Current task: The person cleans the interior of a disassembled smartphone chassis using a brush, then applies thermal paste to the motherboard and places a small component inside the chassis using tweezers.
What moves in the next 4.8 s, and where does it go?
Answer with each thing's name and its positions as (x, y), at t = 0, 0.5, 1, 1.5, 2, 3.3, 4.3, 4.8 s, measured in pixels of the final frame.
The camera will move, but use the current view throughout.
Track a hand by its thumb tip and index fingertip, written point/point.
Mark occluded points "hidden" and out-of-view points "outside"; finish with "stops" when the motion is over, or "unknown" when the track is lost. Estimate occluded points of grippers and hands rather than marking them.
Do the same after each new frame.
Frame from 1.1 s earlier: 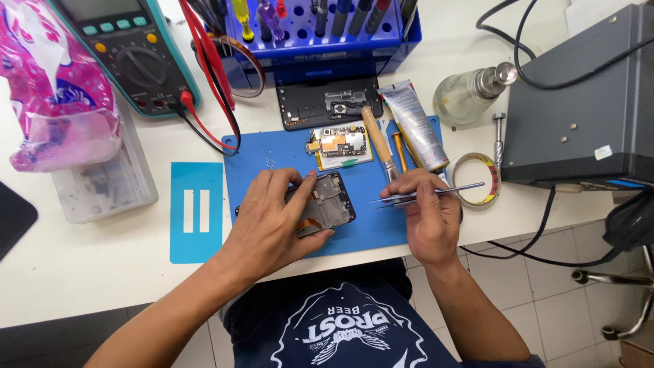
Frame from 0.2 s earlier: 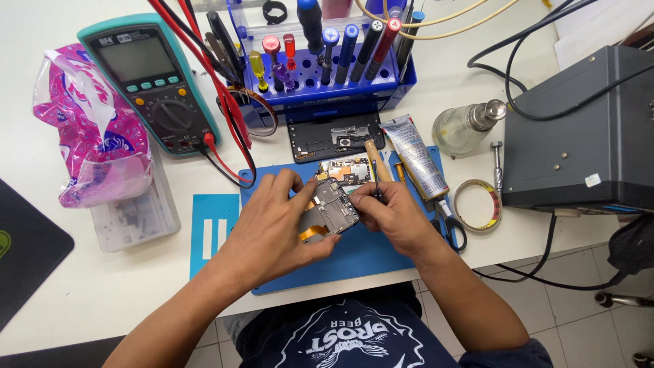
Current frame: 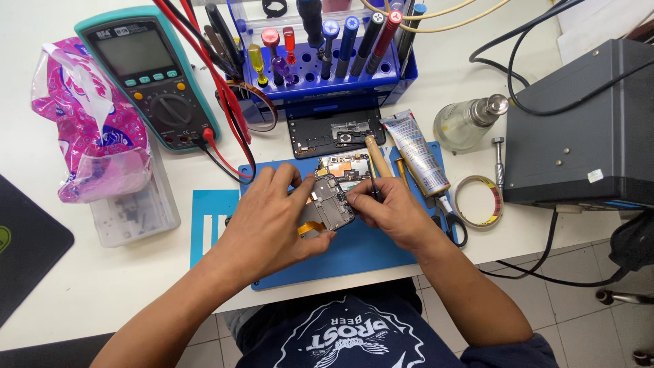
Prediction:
smartphone chassis with orange flex cables: (299, 215) (293, 219) (294, 222) (300, 225) (305, 227) (299, 220) (298, 225) (298, 227)
blue metal tweezers: (372, 184) (370, 195) (371, 200) (372, 200) (390, 185) (414, 209) (405, 213) (401, 216)
left hand: (327, 236)/(312, 181) (323, 240)/(315, 185) (326, 246)/(320, 190) (332, 245)/(321, 189) (335, 246)/(316, 198) (332, 233)/(308, 183) (333, 234)/(303, 187) (336, 237)/(302, 191)
right hand: (350, 198)/(346, 202) (350, 204)/(345, 211) (350, 210)/(351, 215) (350, 202)/(350, 214) (367, 187)/(357, 202) (375, 207)/(378, 201) (371, 203)/(374, 198) (361, 205)/(364, 204)

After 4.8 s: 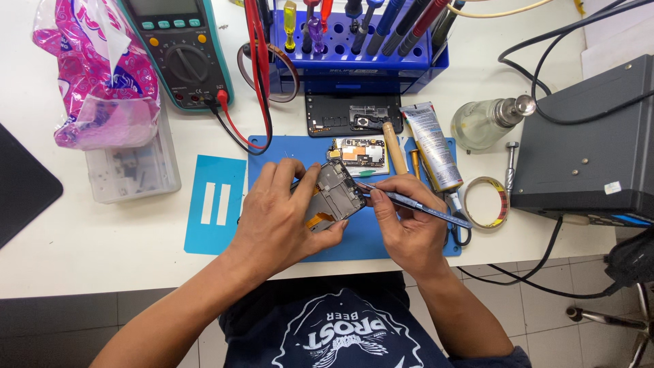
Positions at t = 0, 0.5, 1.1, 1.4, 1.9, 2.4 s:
smartphone chassis with orange flex cables: (308, 205) (304, 205) (300, 195) (297, 197) (301, 201) (307, 221)
blue metal tweezers: (417, 205) (411, 204) (438, 191) (394, 189) (386, 184) (403, 188)
left hand: (345, 220)/(317, 168) (341, 218)/(314, 165) (333, 203)/(320, 161) (331, 202)/(324, 165) (336, 208)/(325, 168) (331, 241)/(333, 191)
right hand: (378, 189)/(380, 188) (380, 190)/(381, 186) (434, 175)/(398, 183) (359, 184)/(355, 172) (352, 180)/(351, 186) (367, 190)/(369, 171)

